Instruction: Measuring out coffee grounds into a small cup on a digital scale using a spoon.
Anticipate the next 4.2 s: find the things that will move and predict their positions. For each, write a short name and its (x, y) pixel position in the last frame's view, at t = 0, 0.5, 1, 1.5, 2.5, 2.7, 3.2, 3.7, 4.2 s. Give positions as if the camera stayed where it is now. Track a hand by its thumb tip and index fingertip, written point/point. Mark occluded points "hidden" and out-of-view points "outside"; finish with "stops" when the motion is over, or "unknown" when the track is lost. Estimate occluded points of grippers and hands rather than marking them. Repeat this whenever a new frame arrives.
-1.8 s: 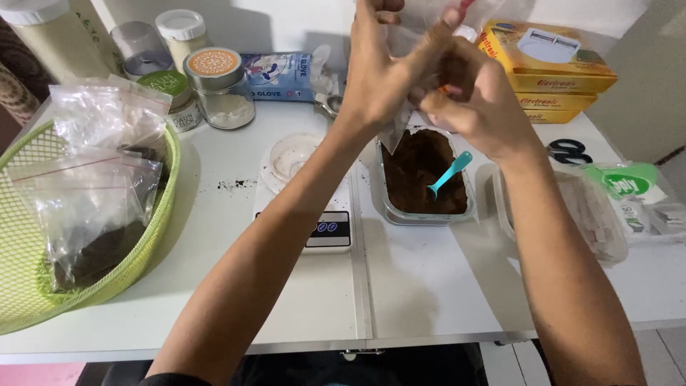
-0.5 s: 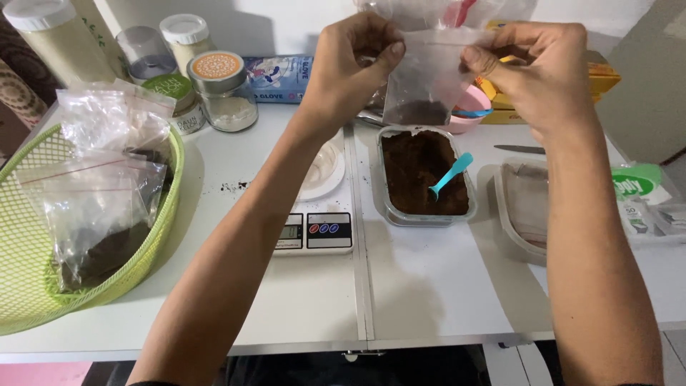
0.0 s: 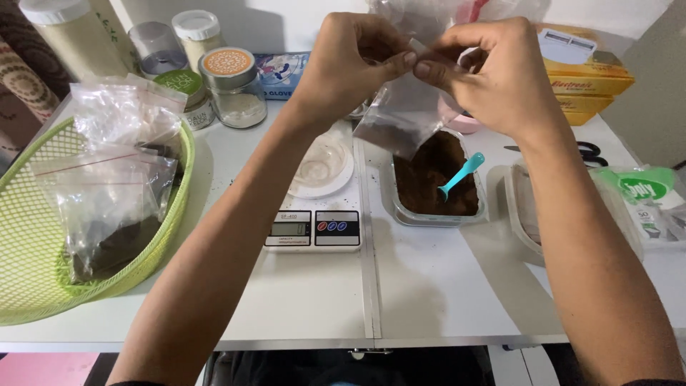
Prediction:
small zip bag of coffee grounds: (405, 105) (401, 107) (406, 106) (400, 92) (225, 87) (113, 128) (42, 242) stops
turquoise plastic spoon: (461, 175) (461, 175) (461, 175) (461, 175) (461, 175) (461, 175) (461, 175) (461, 175) (447, 171)
left hand: (418, 59)/(411, 55) (403, 58)/(401, 54) (407, 59)/(408, 54) (394, 42)/(389, 43) (197, 34)/(188, 30) (84, 86)/(66, 76) outside (192, 166)/(273, 180) (222, 191)/(251, 208)
right hand: (411, 65)/(416, 61) (401, 53)/(409, 57) (413, 49)/(416, 63) (420, 57)/(433, 51) (275, 35)/(312, 39) (166, 76)/(199, 76) (142, 158)/(109, 117) (389, 117)/(386, 102) (448, 154)/(453, 179)

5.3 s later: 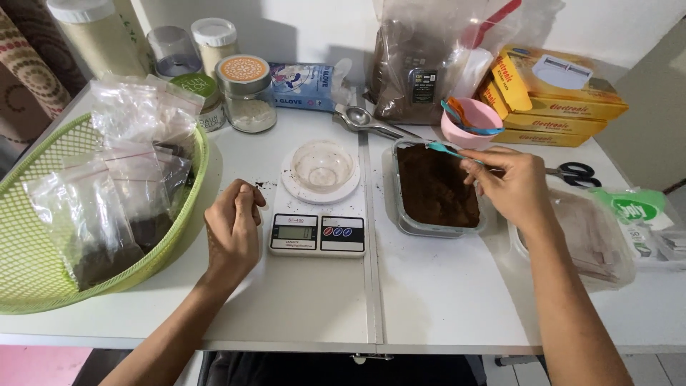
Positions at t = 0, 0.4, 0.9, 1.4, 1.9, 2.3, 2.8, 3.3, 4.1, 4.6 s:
turquoise plastic spoon: (457, 153) (448, 183) (451, 185) (470, 199) (466, 176) (472, 169) (484, 140) (467, 152) (474, 188) (486, 179)
right hand: (465, 161)/(460, 150) (466, 199)/(457, 183) (472, 181)/(466, 178) (487, 190)/(480, 190) (490, 169)/(480, 164) (489, 165)/(484, 164) (491, 138)/(493, 131) (473, 157)/(469, 151) (472, 188)/(473, 190) (489, 172)/(495, 178)

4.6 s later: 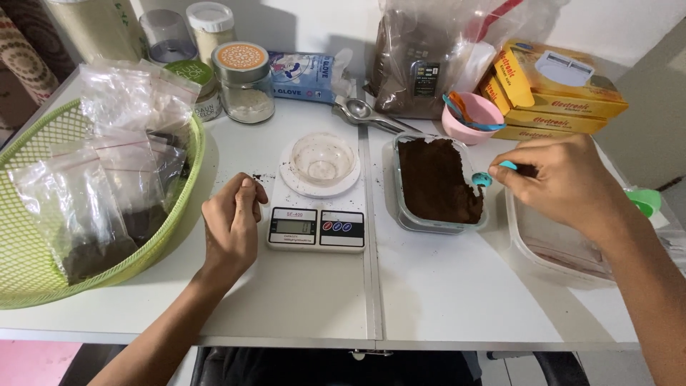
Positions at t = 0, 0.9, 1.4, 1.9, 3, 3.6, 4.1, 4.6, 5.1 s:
turquoise plastic spoon: (492, 174) (498, 186) (517, 190) (504, 211) (472, 217) (444, 215) (441, 210) (434, 203) (471, 185)
right hand: (494, 168)/(500, 173) (502, 178)/(506, 183) (523, 190)/(522, 180) (507, 223)/(509, 209) (479, 230)/(471, 217) (451, 229)/(447, 216) (449, 221)/(442, 208) (441, 214)/(436, 202) (478, 195)/(475, 185)

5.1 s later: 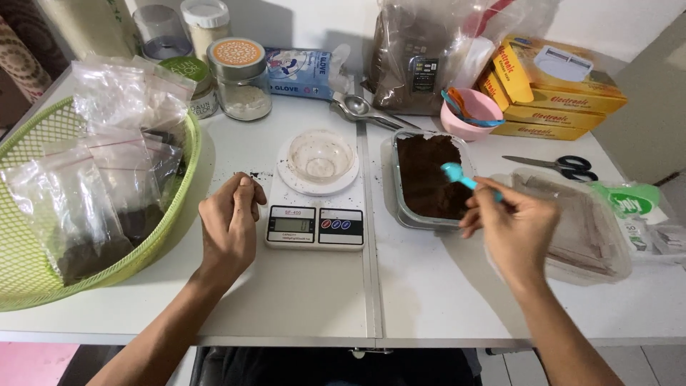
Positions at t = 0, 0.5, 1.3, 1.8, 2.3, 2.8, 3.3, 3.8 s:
turquoise plastic spoon: (469, 182) (461, 196) (482, 170) (481, 168) (443, 146) (348, 146) (472, 137) (462, 172)
left hand: (243, 183)/(264, 208) (247, 183)/(261, 213) (247, 184)/(261, 214) (247, 182)/(263, 213) (247, 184)/(265, 212) (255, 192)/(258, 221) (260, 194)/(254, 223) (252, 210)/(247, 220)
right hand: (477, 192)/(474, 182) (469, 191)/(462, 195) (493, 155)/(501, 178) (499, 153)/(505, 170) (462, 123)/(467, 138) (353, 141)/(351, 146) (493, 115)/(489, 135) (467, 154)/(465, 169)

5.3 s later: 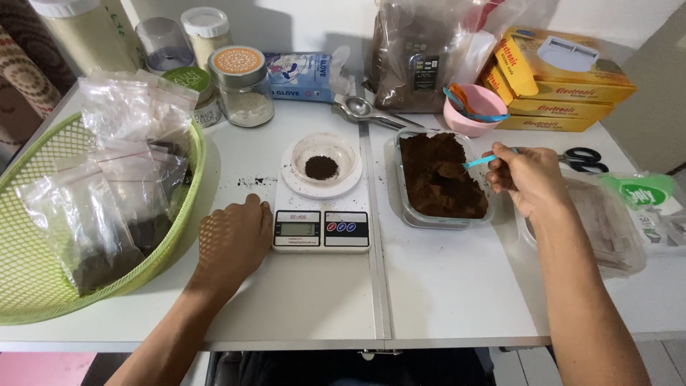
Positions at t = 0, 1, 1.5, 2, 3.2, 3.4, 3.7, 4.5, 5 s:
turquoise plastic spoon: (479, 162) (456, 138) (348, 147) (491, 131) (482, 161) (476, 163) (477, 159) (387, 128) (359, 137)
right hand: (492, 144)/(493, 158) (474, 119)/(480, 132) (350, 144)/(346, 148) (512, 108)/(501, 126) (493, 142)/(488, 158) (489, 144)/(482, 158) (495, 137)/(489, 151) (403, 103)/(398, 116) (371, 133)/(366, 133)

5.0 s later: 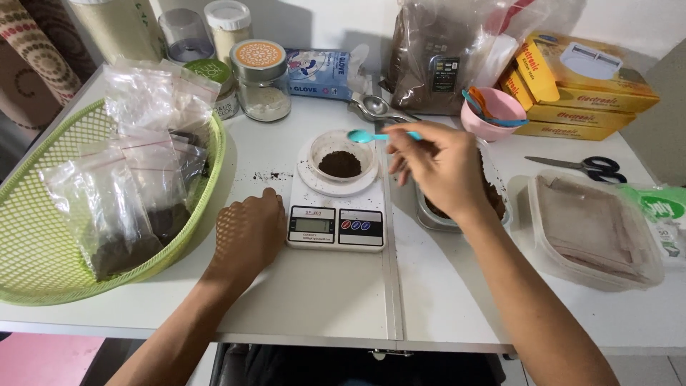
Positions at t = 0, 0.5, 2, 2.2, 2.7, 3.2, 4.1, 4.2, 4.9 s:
turquoise plastic spoon: (381, 136) (492, 142) (494, 160) (496, 155) (435, 127) (364, 139) (479, 158) (479, 159) (497, 154)
left hand: (273, 204)/(266, 219) (263, 213)/(265, 220) (263, 213)/(265, 220) (260, 213)/(265, 222) (272, 203)/(267, 220) (273, 205)/(268, 220) (263, 212)/(264, 222) (258, 215)/(263, 223) (262, 212)/(265, 222)
right hand: (393, 133)/(387, 133) (511, 128)/(503, 142) (513, 145)/(518, 160) (519, 141)/(522, 153) (463, 103)/(459, 117) (372, 136)/(366, 135) (486, 144)/(487, 156) (485, 145)/(487, 158) (514, 135)/(521, 147)

